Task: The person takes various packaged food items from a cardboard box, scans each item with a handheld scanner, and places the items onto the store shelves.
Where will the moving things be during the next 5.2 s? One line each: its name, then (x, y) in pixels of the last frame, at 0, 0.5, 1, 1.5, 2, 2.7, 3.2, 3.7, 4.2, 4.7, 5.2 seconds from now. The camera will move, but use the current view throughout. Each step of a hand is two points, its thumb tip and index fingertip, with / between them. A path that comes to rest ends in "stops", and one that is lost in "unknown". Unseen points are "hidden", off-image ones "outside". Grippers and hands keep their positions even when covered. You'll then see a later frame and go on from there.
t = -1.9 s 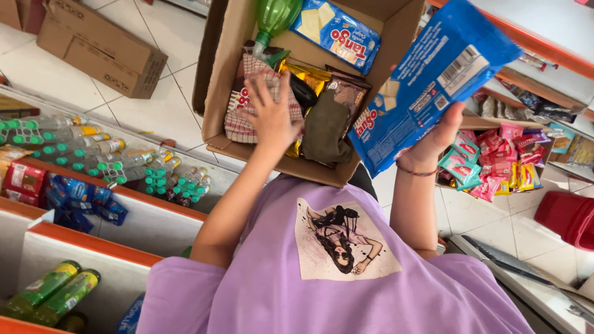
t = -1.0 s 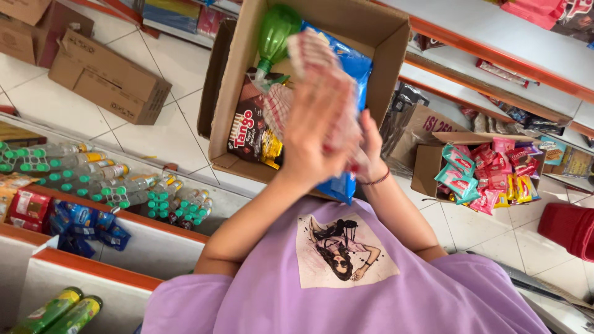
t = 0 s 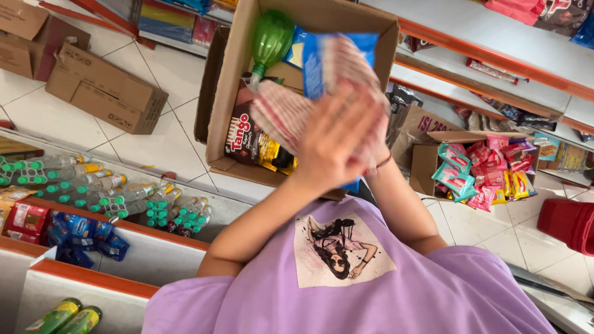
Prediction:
blue Tango vanilla wafer pack: (336, 107) (392, 76) (363, 80) (325, 139) (349, 145) (373, 127) (368, 114) (360, 121) (378, 147) (411, 120) (420, 103)
red checkered cloth: (325, 102) (314, 154) (311, 119) (296, 82) (329, 87) (313, 81) stops
black handheld barcode scanner: hidden hidden hidden hidden hidden hidden (277, 109) (266, 105) (339, 150) (357, 126) (401, 103)
left hand: (364, 144)/(374, 105) (294, 127)/(297, 107) (320, 144)/(326, 116) (326, 120)/(327, 88) (355, 127)/(360, 99) (289, 83)/(267, 64) (287, 132)/(262, 109) (281, 130)/(277, 121) (328, 186)/(345, 148) (367, 171)/(379, 126) (398, 142)/(416, 106)
right hand: (373, 88)/(342, 76) (455, 67)/(411, 25) (384, 65)/(347, 56) (345, 120)/(318, 109) (359, 108)/(341, 94) (400, 114)/(353, 104) (364, 114)/(352, 93) (381, 126)/(345, 118) (415, 144)/(380, 133) (464, 122)/(413, 108) (479, 99)/(484, 64)

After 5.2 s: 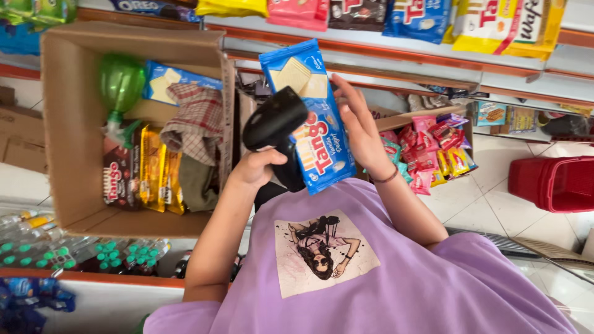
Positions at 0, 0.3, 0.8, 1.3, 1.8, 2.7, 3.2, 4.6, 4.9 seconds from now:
blue Tango vanilla wafer pack: (311, 116) (333, 78) (411, 12) outside outside (421, 11) stops
black handheld barcode scanner: (277, 125) (293, 99) (360, 90) (364, 61) (373, 51) (220, 145) (128, 194) (90, 212) (112, 197)
brown Tango chocolate wafer pack: (121, 174) (121, 174) (121, 174) (121, 174) (121, 174) (121, 174) (121, 174) (82, 165) (140, 153)
left hand: (281, 163)/(293, 124) (301, 138)/(312, 97) (367, 123)/(376, 89) (381, 91)/(379, 64) (388, 83)/(386, 60) (247, 155)/(233, 147) (154, 188)/(152, 190) (118, 212)/(108, 206) (141, 204)/(126, 195)
right hand: (337, 111)/(334, 79) (358, 132)/(353, 104) (415, 68)/(412, 50) (427, 50)/(425, 49) (440, 45)/(429, 53) (273, 102)/(273, 103) (161, 158)/(152, 150) (115, 157)/(93, 147) (144, 129)/(146, 131)

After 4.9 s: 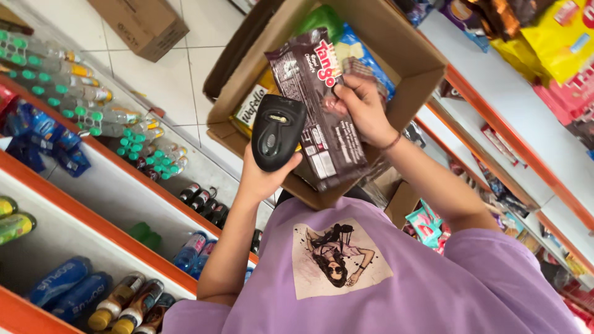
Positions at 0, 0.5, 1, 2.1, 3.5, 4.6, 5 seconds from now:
black handheld barcode scanner: (277, 133) (421, 207) (490, 251) (506, 186) (449, 190) (554, 152) (562, 153)
brown Tango chocolate wafer pack: (317, 107) (457, 158) (576, 208) (549, 189) (559, 163) outside outside
left hand: (299, 156)/(288, 139) (412, 228)/(423, 198) (468, 272)/(487, 249) (487, 219)/(499, 190) (452, 213)/(456, 176) (540, 177)/(547, 147) (547, 180)/(556, 149)
right hand: (336, 87)/(327, 87) (492, 142)/(455, 123) outside/(553, 168) (526, 220)/(540, 185) (516, 181)/(533, 165) (581, 153)/(581, 149) outside/(577, 146)

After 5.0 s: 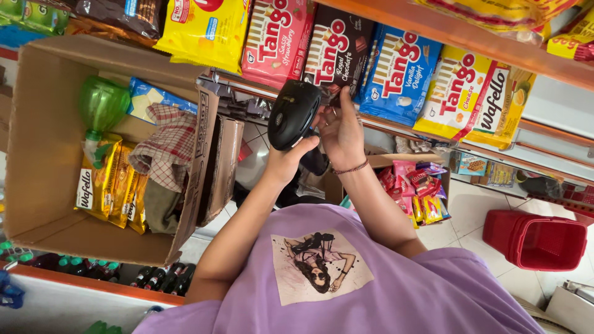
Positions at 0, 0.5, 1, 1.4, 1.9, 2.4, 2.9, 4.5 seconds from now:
black handheld barcode scanner: (295, 118) (277, 129) (89, 192) (70, 181) (94, 175) (2, 254) stops
brown Tango chocolate wafer pack: (336, 51) (332, 64) stops
olive green cloth: (162, 206) (162, 206) (162, 206) (162, 206) (163, 195) (91, 176) (68, 197) (68, 228)
brown Wafello wafer pack: hidden hidden hidden hidden hidden (130, 210) (181, 189) (170, 227)
left hand: (317, 141)/(312, 110) (310, 146)/(306, 119) (157, 188)/(149, 180) (128, 183)/(102, 171) (134, 186)/(120, 167) (120, 186)/(64, 153) (58, 201)/(77, 182) (103, 236)/(57, 211)
right hand: (347, 91)/(338, 96) (344, 94)/(333, 111) (206, 147)/(208, 140) (154, 202)/(124, 192) (174, 178)/(163, 171) (113, 186)/(102, 169) (191, 188)/(171, 180) (155, 204)/(154, 174)

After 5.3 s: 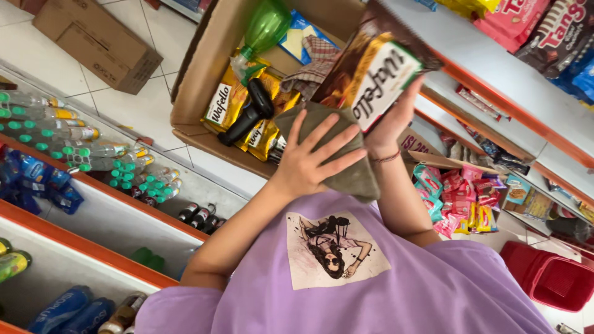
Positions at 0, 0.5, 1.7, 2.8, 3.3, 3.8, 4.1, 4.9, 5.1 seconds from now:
red checkered cloth: (316, 65) (316, 65) (316, 65) (316, 65) (310, 71) (322, 62) (408, 71) (485, 79) (453, 117)
olive green cloth: (334, 153) (283, 117) (382, 128) (327, 147) (260, 147) stops
brown Wafello wafer pack: (373, 74) (393, 89) (370, 69) (404, 43) (408, 84) (414, 102) (407, 89) (424, 68) (492, 76)
left hand: (345, 174)/(362, 149) (316, 155)/(310, 117) (401, 169)/(404, 103) (312, 144)/(319, 122) (312, 93)/(284, 70) (311, 88)/(307, 55) (403, 147)/(405, 92) (458, 150)/(485, 116) (423, 177)/(442, 153)
right hand: (424, 78)/(391, 53) (476, 89)/(419, 36) (397, 79)/(360, 65) (449, 21)/(402, 11) (441, 72)/(405, 68) (441, 95)/(411, 86) (423, 92)/(385, 81) (458, 93)/(428, 72) (522, 81)/(481, 55)

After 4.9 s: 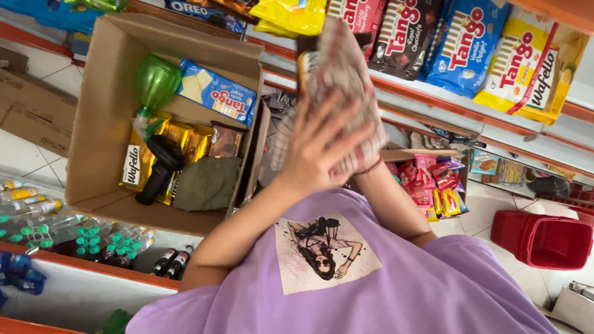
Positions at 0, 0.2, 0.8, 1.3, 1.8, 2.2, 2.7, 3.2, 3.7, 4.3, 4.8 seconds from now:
red checkered cloth: (336, 97) (333, 132) (297, 145) (335, 161) (287, 143) (203, 105) (198, 130) stops
black handheld barcode scanner: (162, 165) (162, 165) (162, 165) (162, 165) (162, 165) (162, 165) (141, 151) (163, 146) (124, 149) (320, 237) (397, 218)
brown Wafello wafer pack: (325, 83) (378, 82) (370, 83) (338, 98) (307, 113) (262, 170) (238, 167) (243, 188) (231, 192) (346, 169) (408, 164)
left hand: (357, 157)/(365, 124) (340, 187)/(347, 162) (322, 150)/(294, 122) (349, 218)/(351, 186) (316, 205)/(315, 164) (228, 134)/(217, 113) (152, 142)/(137, 129) (179, 168)/(152, 149) (146, 170)/(149, 156) (301, 260)/(304, 233) (382, 245)/(396, 211)
right hand: (359, 101)/(331, 86) (403, 82)/(365, 64) (397, 77)/(374, 55) (370, 84)/(331, 76) (320, 113)/(292, 104) (267, 146)/(246, 146) (241, 148)/(212, 145) (238, 162)/(224, 170) (254, 163)/(206, 166) (382, 147)/(335, 136) (427, 165)/(397, 140)

